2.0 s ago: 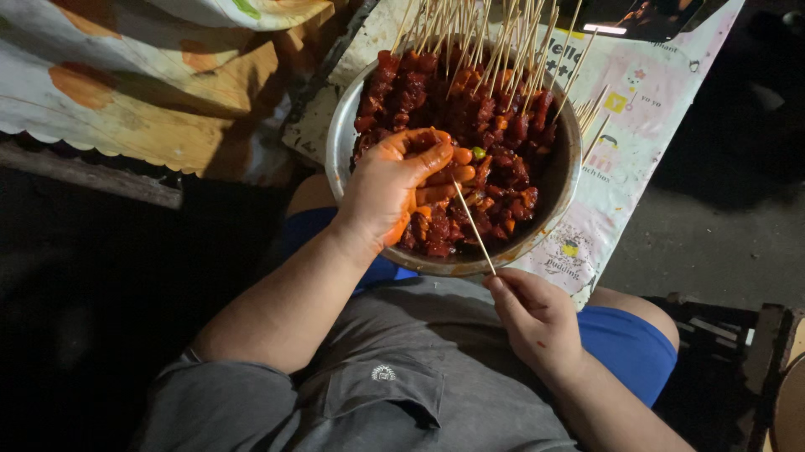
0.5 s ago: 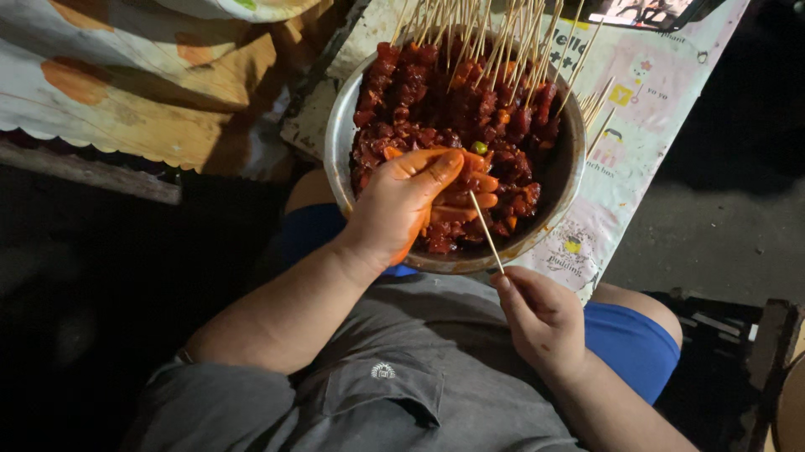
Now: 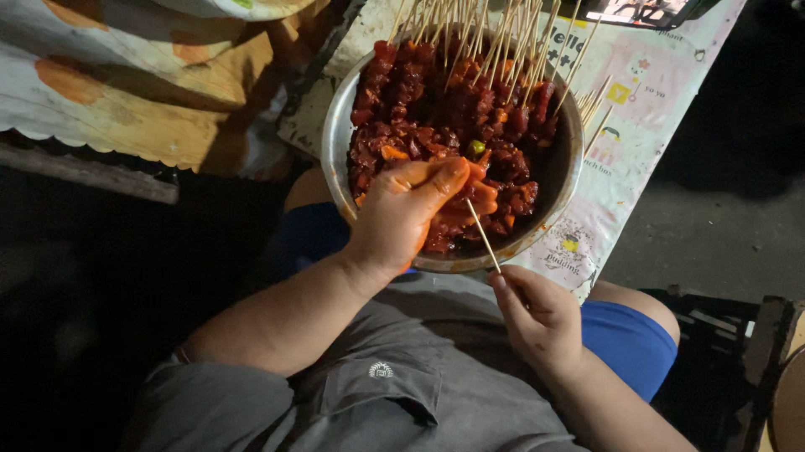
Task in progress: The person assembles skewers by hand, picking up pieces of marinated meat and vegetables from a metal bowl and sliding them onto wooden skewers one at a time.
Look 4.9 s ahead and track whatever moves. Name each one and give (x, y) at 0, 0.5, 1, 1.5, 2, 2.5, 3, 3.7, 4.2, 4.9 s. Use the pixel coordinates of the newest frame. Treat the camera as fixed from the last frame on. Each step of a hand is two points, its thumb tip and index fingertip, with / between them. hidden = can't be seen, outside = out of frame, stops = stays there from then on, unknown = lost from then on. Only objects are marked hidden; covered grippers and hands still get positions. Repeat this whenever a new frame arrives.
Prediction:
wooden skewer: (478, 223) (478, 225) (481, 218) (489, 212) (502, 200) (503, 199) (500, 203) (517, 200) (536, 196) (526, 200)
red marinated meat piece: (459, 180) (462, 182) (474, 193) (488, 211) (503, 199) (503, 198) (501, 202) (517, 200) (536, 197) (526, 200)
left hand: (453, 165)/(480, 175) (454, 167)/(481, 174) (465, 179)/(490, 190) (483, 191)/(495, 191) (456, 166)/(455, 127) (443, 185)/(438, 167) (444, 186)/(439, 172) (444, 200)/(447, 164) (414, 181)/(414, 174) (463, 223)/(452, 215)
right hand: (499, 286)/(496, 277) (493, 283)/(489, 271) (499, 284)/(495, 280) (502, 279)/(495, 272) (516, 274)/(507, 260) (520, 275)/(510, 269) (517, 277)/(506, 271) (527, 275)/(518, 271) stops

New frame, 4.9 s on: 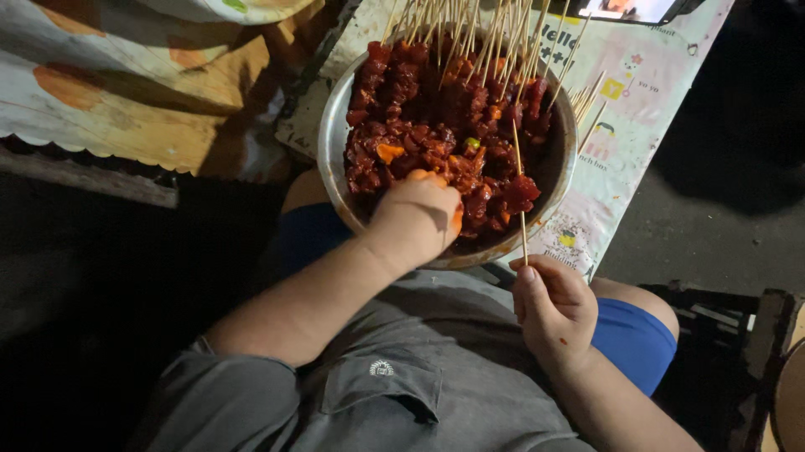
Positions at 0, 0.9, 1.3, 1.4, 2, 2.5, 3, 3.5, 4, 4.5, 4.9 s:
wooden skewer: (521, 195) (522, 192) (512, 194) (506, 196) (465, 211) (466, 213) (469, 213) (472, 214) (477, 217) stops
red marinated meat piece: (521, 195) (522, 191) (513, 193) (506, 194) (467, 215) (467, 217) (471, 219) (473, 218) (478, 223) stops
red marinated meat piece: hidden (439, 164) (439, 143) (418, 139) (419, 140) (432, 144) (445, 158) (443, 159) (459, 173) (479, 171) (462, 172)
left hand: (458, 220)/(447, 212) (436, 166)/(454, 147) (435, 150)/(428, 139) (431, 141)/(430, 129) (413, 122)/(425, 108) (437, 142)/(451, 125) (453, 165)/(468, 150) (438, 141)/(464, 147) (447, 162)/(476, 169) (471, 182)/(496, 164) (467, 182)/(476, 165)
right hand: (528, 273)/(518, 267) (528, 269)/(519, 263) (523, 270)/(512, 264) (518, 271)/(509, 266) (495, 283)/(492, 275) (496, 283)/(493, 274) (499, 283)/(494, 277) (500, 281)/(497, 274) (501, 285)/(499, 278) stops

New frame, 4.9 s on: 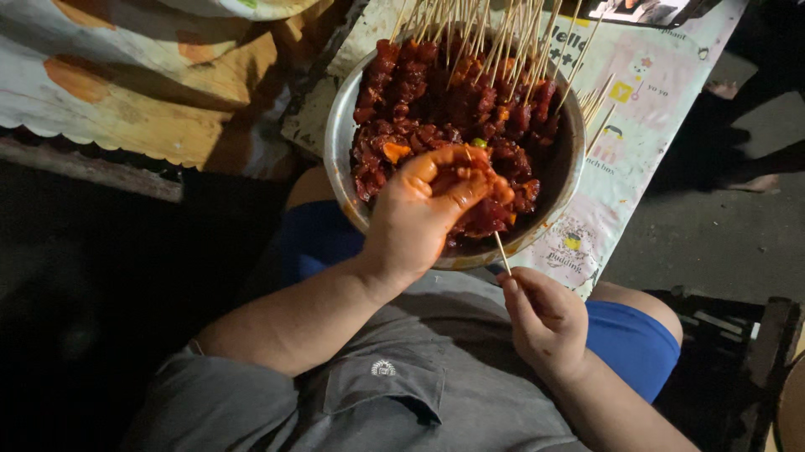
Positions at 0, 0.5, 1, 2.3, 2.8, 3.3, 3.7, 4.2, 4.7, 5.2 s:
wooden skewer: (489, 213) (494, 214) (487, 215) (497, 222) (502, 206) (488, 207) (498, 198) (479, 206) (482, 215) (475, 205)
red marinated meat piece: (488, 220) (493, 219) (487, 221) (498, 226) (499, 213) (497, 238) (505, 231) (480, 209) (484, 217) (477, 212)
red marinated meat piece: (472, 171) (471, 167) (469, 174) (488, 184) (491, 168) (476, 163) (501, 201) (473, 183) (477, 193) (471, 187)
left hand: (477, 181)/(486, 164) (481, 179)/(487, 149) (460, 156)/(468, 145) (488, 177)/(508, 179) (496, 184)/(517, 192) (464, 153)/(495, 154) (498, 193)/(518, 189) (473, 173)/(488, 162) (480, 180)/(493, 168) (473, 179)/(487, 167)
right hand: (510, 284)/(505, 280) (513, 286)/(507, 280) (512, 285)/(507, 279) (519, 290)/(515, 281) (514, 282)/(510, 280) (509, 284)/(503, 278) (513, 278)/(506, 274) (566, 231)/(557, 216) (563, 232)/(557, 215) (574, 226)/(568, 205)

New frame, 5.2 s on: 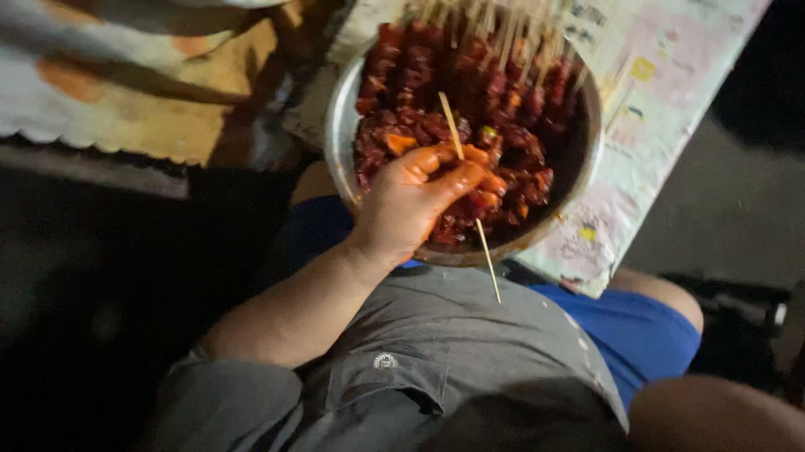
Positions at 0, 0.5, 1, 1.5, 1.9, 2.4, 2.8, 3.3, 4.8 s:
wooden skewer: (472, 198) (468, 206) (488, 182) (519, 182) (519, 181) (472, 209) (475, 212) (482, 209) (488, 203)
red marinated meat piece: (473, 206) (469, 211) (493, 198) (526, 216) (525, 215) (485, 236) (486, 236) (491, 233) (497, 231)
red marinated meat piece: (467, 180) (463, 188) (484, 170) (516, 187) (515, 186) (471, 214) (475, 213) (481, 211) (488, 207)
red marinated meat piece: hidden hidden hidden hidden (447, 159) (422, 122) (429, 118) (445, 143) (458, 146)
left hand: (469, 171)/(484, 158) (463, 167)/(478, 154) (486, 163)/(504, 140) (491, 211)/(470, 194) (453, 162)/(462, 151) (417, 107)/(437, 109) (429, 122)/(441, 116) (442, 139)/(461, 138) (436, 138)/(454, 117)
right hand: (576, 219)/(570, 197) (578, 216)/(576, 188) (509, 252)/(502, 230) (535, 265)/(522, 259) (536, 263)/(523, 257) (505, 279)/(501, 268) (502, 277)/(500, 264) (503, 274)/(502, 263) (505, 270)/(508, 263)

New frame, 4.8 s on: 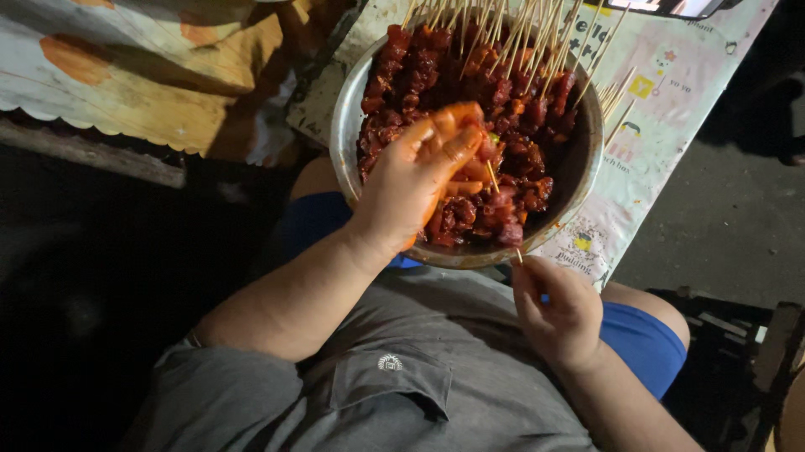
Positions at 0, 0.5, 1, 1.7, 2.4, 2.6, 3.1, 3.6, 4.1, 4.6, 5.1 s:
wooden skewer: (502, 206) (492, 212) (496, 212) (509, 199) (534, 184) (530, 184) (500, 198) (473, 209) (479, 207) stops
red marinated meat piece: (509, 234) (503, 235) (508, 237) (516, 233) (537, 223) (534, 224) (511, 230) (490, 238) (495, 236) stops
red marinated meat piece: (502, 210) (496, 217) (502, 220) (511, 210) (535, 197) (532, 198) (505, 209) (480, 219) (486, 217) stops
red marinated meat piece: (482, 147) (469, 159) (481, 162) (504, 187) (532, 163) (527, 168) (495, 183) (469, 200) (475, 199) (479, 205) (479, 204)
red marinated meat piece: hidden hidden hidden hidden hidden hidden (447, 137) (433, 135) (447, 139) (458, 163) (457, 162)
left hand: (463, 138)/(477, 119) (454, 130)/(484, 136) (470, 146)/(496, 147) (469, 156)/(491, 142) (455, 227)/(431, 214) (450, 219)/(443, 201) (435, 125)/(454, 120) (428, 117)/(443, 114) (437, 127)/(444, 124) (454, 149)/(463, 150) (447, 149)/(457, 145)
right hand: (517, 272)/(520, 266) (506, 270)/(516, 264) (510, 270)/(517, 266) (520, 270)/(523, 265) (537, 265)/(535, 254) (535, 266)/(531, 257) (519, 272)/(520, 260) (505, 277)/(507, 267) stops

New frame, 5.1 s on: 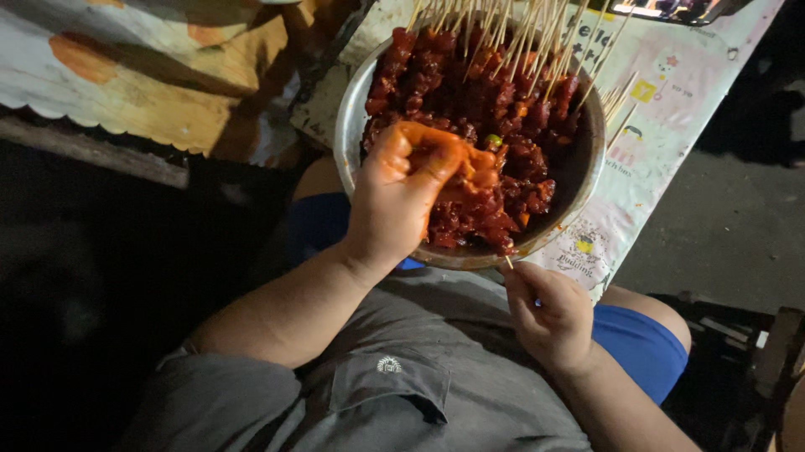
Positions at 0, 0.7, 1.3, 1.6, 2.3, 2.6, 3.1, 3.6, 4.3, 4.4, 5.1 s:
wooden skewer: (484, 211) (491, 211) (497, 208) (495, 209) (502, 202) (517, 189) (410, 57) hidden hidden hidden hidden
red marinated meat piece: (499, 239) (507, 241) (509, 240) (507, 242) (511, 230) (526, 221) (397, 80) hidden hidden hidden hidden
red marinated meat piece: (491, 222) (499, 224) (503, 221) (501, 221) (505, 213) (520, 198) hidden hidden hidden hidden hidden
red marinated meat piece: (481, 206) (489, 206) (493, 197) (490, 196) (496, 187) (513, 170) hidden hidden hidden hidden hidden
red marinated meat piece: (459, 164) (473, 173) (478, 167) (474, 165) (485, 151) (503, 135) hidden hidden hidden hidden hidden
left hand: (449, 152)/(459, 148) (471, 171)/(475, 167) (504, 205)/(519, 191) (495, 193)/(504, 190) (520, 236)/(524, 182) (478, 191)/(502, 137) (402, 93)/(383, 95) (456, 130)/(455, 100) (453, 152)/(455, 139) (451, 149)/(453, 136) (484, 236)/(524, 179)
right hand: (510, 276)/(512, 268) (514, 276)/(514, 269) (512, 278)/(515, 272) (513, 279)/(514, 274) (519, 273)/(519, 265) (533, 266)/(525, 260) (585, 265)/(548, 254) (624, 185)/(623, 191) (582, 174)/(592, 175) (583, 170)/(590, 178) (621, 239)/(611, 246)

